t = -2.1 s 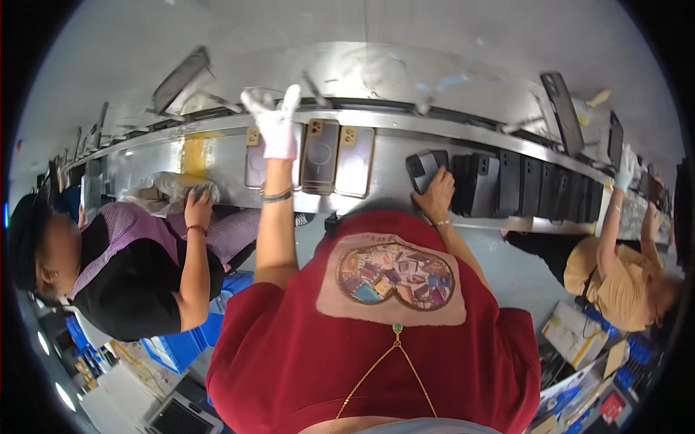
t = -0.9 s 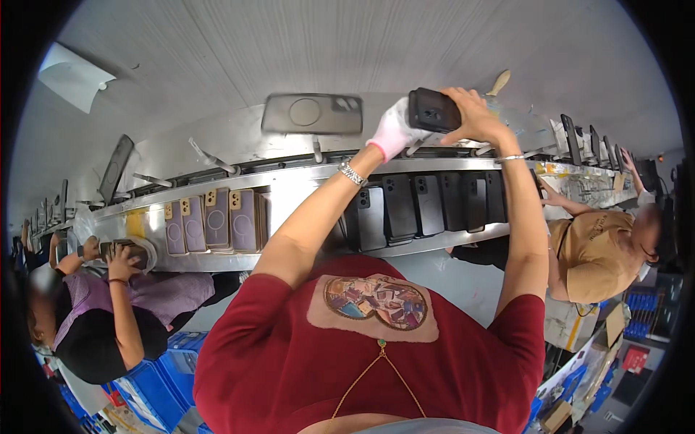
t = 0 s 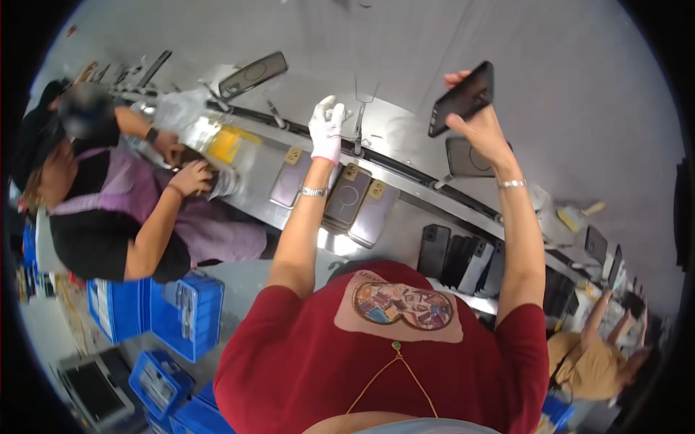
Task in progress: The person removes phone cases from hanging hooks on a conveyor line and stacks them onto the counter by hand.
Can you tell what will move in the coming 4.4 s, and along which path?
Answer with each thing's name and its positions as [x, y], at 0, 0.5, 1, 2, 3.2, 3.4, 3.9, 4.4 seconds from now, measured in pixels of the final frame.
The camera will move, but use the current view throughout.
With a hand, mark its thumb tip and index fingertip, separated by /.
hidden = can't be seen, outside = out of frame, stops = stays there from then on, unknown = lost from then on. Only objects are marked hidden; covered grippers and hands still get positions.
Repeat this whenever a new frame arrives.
first bunch of black phone cases: [462, 99] [528, 202] [540, 195] hidden hidden hidden hidden hidden
second bunch of black phone cases: [433, 251] [433, 251] [433, 251] [419, 238] [527, 187] [539, 197] [599, 202] [480, 82]
left hand: [344, 107]/[332, 98] [453, 139]/[454, 130] [521, 200]/[524, 185] [345, 176]/[341, 163] [509, 194]/[514, 181] [532, 212]/[534, 192] [411, 197]/[412, 187] [355, 120]/[325, 102]
right hand: [442, 119]/[460, 73] [511, 227]/[530, 180] [529, 220]/[548, 179] [408, 254]/[433, 229] [521, 209]/[540, 169] [534, 222]/[548, 184] [591, 203]/[601, 176] [461, 102]/[479, 56]

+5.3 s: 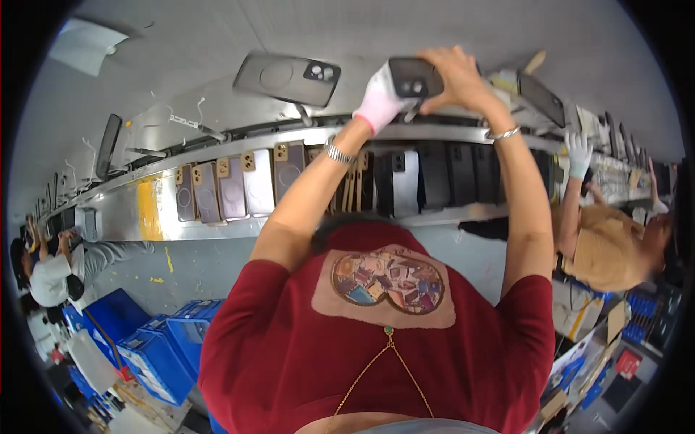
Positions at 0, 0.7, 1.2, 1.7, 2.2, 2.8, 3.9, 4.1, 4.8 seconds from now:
third bunch of black phone cases: [404, 182] [393, 171] [334, 159] [369, 48] [426, 71] [283, 24] [282, 80] [360, 62] [264, 18]
left hand: [423, 98]/[409, 65] [378, 173]/[377, 153] [191, 122]/[173, 125] [273, 84]/[271, 71] [429, 91]/[418, 75] [191, 150]/[164, 166] [313, 96]/[303, 78] [361, 94]/[349, 71] [169, 135]/[143, 163]
right hand: [428, 105]/[422, 54] [385, 190]/[416, 163] [339, 205]/[331, 120] [369, 90]/[357, 31] [445, 101]/[433, 54] [322, 53]/[318, 0] [316, 104]/[296, 45] [384, 96]/[374, 43] [293, 40]/outside

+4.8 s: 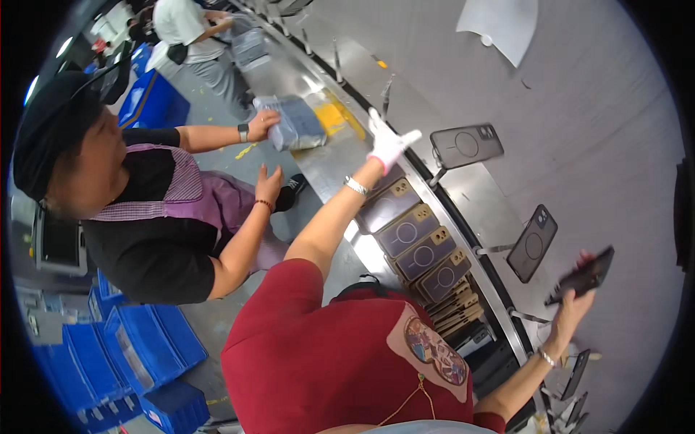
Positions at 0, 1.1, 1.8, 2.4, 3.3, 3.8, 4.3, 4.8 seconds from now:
third bunch of black phone cases: [582, 276] [513, 251] hidden hidden hidden hidden hidden hidden
fourth bunch of black phone cases: [471, 342] [471, 342] [473, 336] [474, 336] [561, 332] [540, 305] [560, 327] [558, 315]
left hand: [419, 134]/[371, 109] [500, 248]/[512, 236] [459, 286]/[464, 275] [444, 252]/[449, 239] [511, 231]/[517, 220] [518, 296]/[526, 285] [508, 324]/[522, 300] [415, 196]/[396, 169]
right hand: [567, 284]/[591, 255] [496, 277]/[528, 240] [457, 329]/[484, 338] [457, 333]/[483, 343] [536, 320]/[568, 303] [525, 313]/[556, 292] [542, 336]/[574, 321] [536, 325]/[563, 286]

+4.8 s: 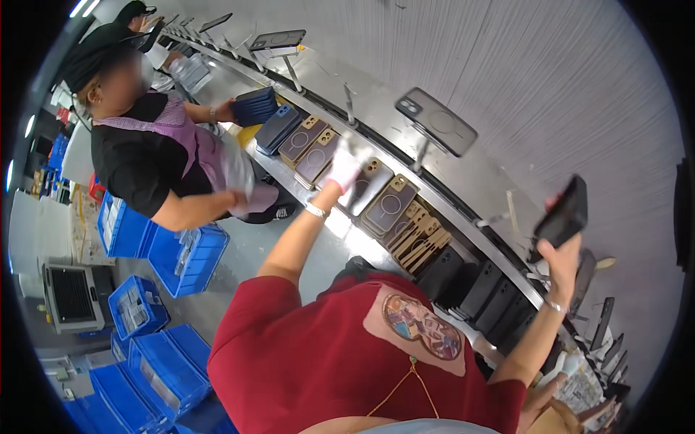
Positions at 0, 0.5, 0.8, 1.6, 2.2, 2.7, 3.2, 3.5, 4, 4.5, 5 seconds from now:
fourth bunch of black phone cases: [560, 217] [496, 132] [538, 177] [591, 242] [491, 105] [543, 179] [529, 222] hidden hidden hidden hidden
fifth bunch of black phone cases: [440, 273] [440, 273] [440, 273] [440, 273] [440, 273] [440, 273] [440, 273] [440, 273] [460, 274] [481, 264] [546, 214]
left hand: [373, 152]/[349, 132] [418, 106]/[422, 98] [467, 161]/[464, 152] [424, 199]/[429, 189] [361, 97]/[345, 83] [453, 149]/[450, 141] [517, 234]/[522, 211] [451, 230]/[454, 220] [411, 206]/[414, 197] [413, 136]/[371, 95] [471, 150]/[473, 144]
right hand: [539, 243]/[557, 197] [471, 155]/[494, 118] [502, 201]/[538, 163] [574, 238]/[595, 227] [477, 131]/[499, 91] [517, 202]/[540, 157] [511, 240]/[538, 207] [487, 278]/[511, 275] [439, 277]/[471, 283] [454, 285]/[472, 251] [513, 224]/[540, 194]

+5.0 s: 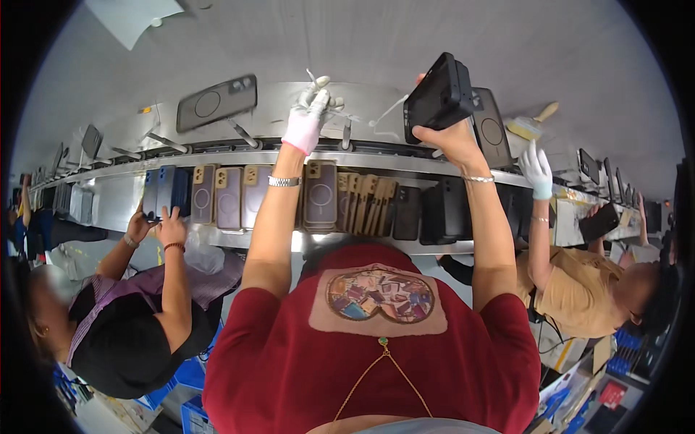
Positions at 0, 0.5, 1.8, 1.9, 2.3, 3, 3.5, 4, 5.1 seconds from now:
fifth bunch of black phone cases: [438, 98] [496, 134] [281, 76] [268, 56] [392, 78] [502, 94] [231, 80] [247, 81] hidden
left hand: [327, 93]/[327, 86] [393, 116]/[391, 105] [205, 135]/[183, 138] [197, 129]/[194, 121] [311, 111]/[301, 109] [371, 178]/[373, 163] [184, 136]/[142, 160] [216, 123]/[213, 110] [393, 218]/[403, 205]
right hand: [416, 131]/[423, 80] [473, 162]/[485, 112] [302, 136]/[309, 33] [277, 103]/[284, 23] [382, 129]/[386, 48] [493, 107]/[512, 73] [253, 124]/[268, 32] [271, 113]/[272, 44] [390, 229]/[410, 204]

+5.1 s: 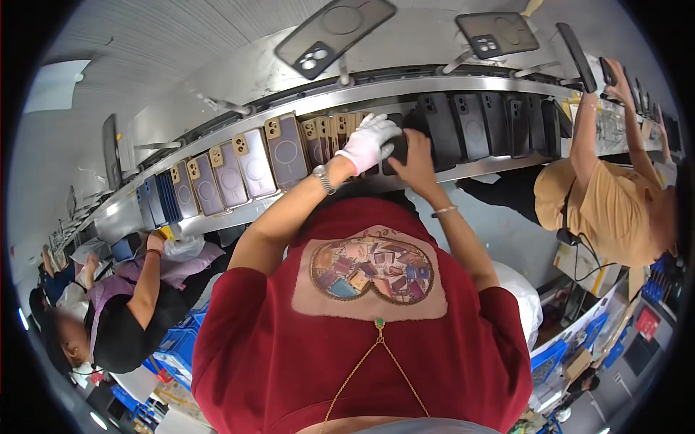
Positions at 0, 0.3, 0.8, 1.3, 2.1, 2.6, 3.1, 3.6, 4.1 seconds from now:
black phone case: [395, 146] [387, 136] [324, 152] [377, 22] [418, 37] hidden hidden hidden hidden
sixth bunch of black phone cases: [418, 136] [418, 136] [418, 136] [418, 136] [418, 136] [399, 143] [431, 132] [371, 8] [365, 41]
bunch of gold-edged phone cases: [331, 136] [338, 149] [285, 174] [261, 184] stops
left hand: [391, 147]/[399, 132] [349, 163]/[349, 149] [278, 152]/[276, 146] [241, 47]/[246, 36] [419, 63]/[406, 30] [396, 140]/[395, 119] [234, 133]/[178, 149] [254, 59]/[253, 46] [376, 63]/[361, 45]
right hand: [391, 160]/[406, 129] [379, 160]/[403, 129] [328, 178]/[338, 139] [356, 63]/[354, 10] [434, 66]/[432, 12] [388, 161]/[414, 125] [417, 181]/[415, 119] [361, 56]/outside [397, 63]/[374, 11]

